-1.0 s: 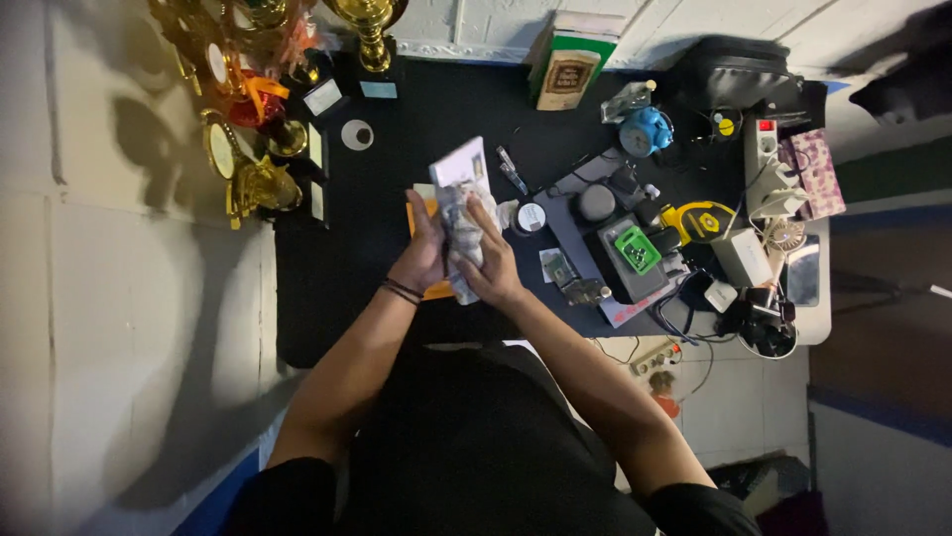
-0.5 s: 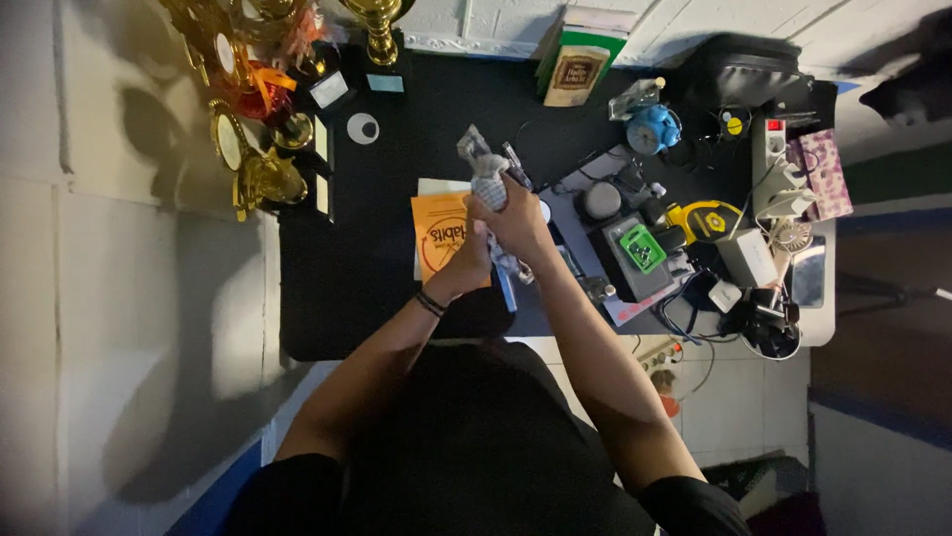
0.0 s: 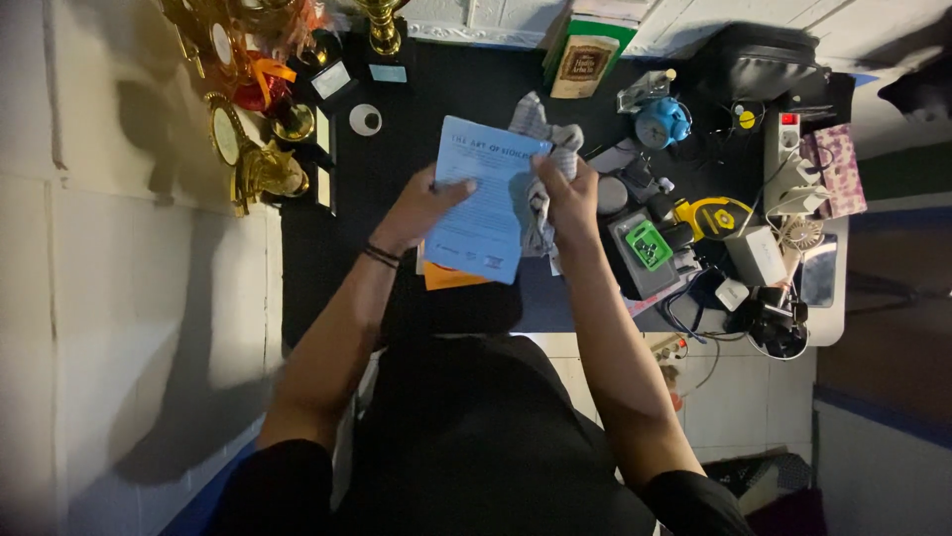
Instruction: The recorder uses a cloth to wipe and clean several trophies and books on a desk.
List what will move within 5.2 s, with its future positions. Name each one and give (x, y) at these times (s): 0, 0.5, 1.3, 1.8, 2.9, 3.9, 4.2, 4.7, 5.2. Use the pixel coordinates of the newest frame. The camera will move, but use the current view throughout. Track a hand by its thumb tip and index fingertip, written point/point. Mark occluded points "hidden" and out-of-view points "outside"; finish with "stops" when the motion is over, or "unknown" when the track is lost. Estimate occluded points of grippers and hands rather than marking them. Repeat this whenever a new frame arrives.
white and blue paperback book: (482, 199) (455, 155) (427, 99) (431, 108) (514, 188) (363, 265) (373, 264) stops
grey checked cloth: (547, 167) (505, 207) (500, 258) (516, 273) (524, 283) stops
orange Habits book: (451, 274) (451, 274) (451, 274) (451, 274) (451, 274) (451, 274) (451, 274) (383, 224) hidden
left hand: (470, 181)/(461, 162) (440, 153)/(453, 149) (411, 118)/(424, 113) (416, 132)/(428, 118) (476, 181)/(478, 170) (341, 263)/(341, 261) (345, 264)/(337, 263) (392, 253)/(381, 248) (426, 223)/(454, 222)
right hand: (538, 162)/(533, 164) (492, 208)/(515, 180) (501, 271)/(501, 238) (498, 241)/(505, 222) (549, 187)/(530, 183) (455, 254)/(460, 246) (461, 256)/(491, 231) (472, 246)/(488, 240) (496, 224)/(488, 218)

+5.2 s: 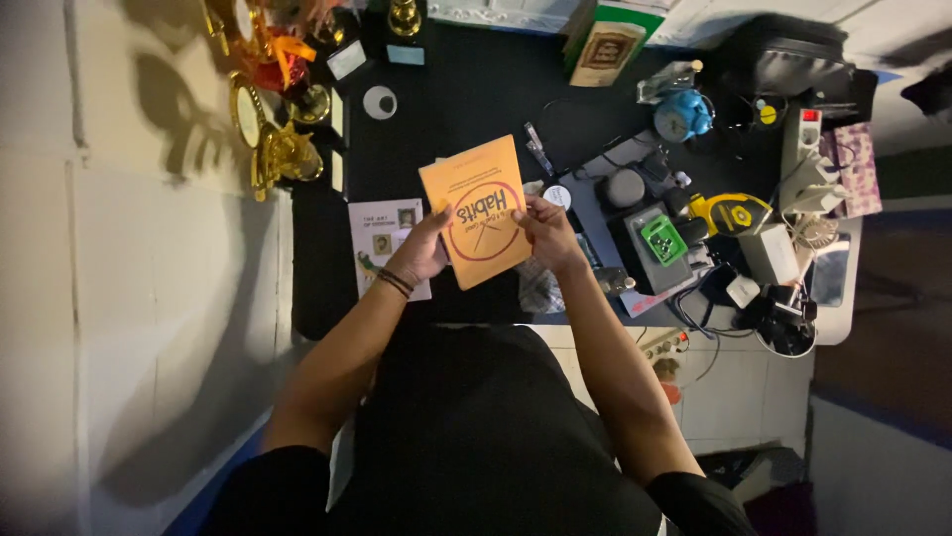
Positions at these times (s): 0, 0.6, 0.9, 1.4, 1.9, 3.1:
grey checked cloth: (538, 286) (549, 265) (547, 251) (513, 217) (505, 215) (525, 120)
orange Habits book: (479, 211) (480, 189) (467, 174) (483, 179) (519, 189) (503, 197)
left hand: (446, 207)/(473, 207) (439, 176)/(473, 169) (387, 161)/(453, 154) (425, 162)/(485, 156) (460, 168)/(513, 174) (473, 170)/(511, 167)
right hand: (516, 210)/(507, 203) (523, 278)/(540, 248) (538, 266)/(552, 240) (518, 236)/(540, 208) (491, 240)/(503, 200) (505, 151)/(530, 111)

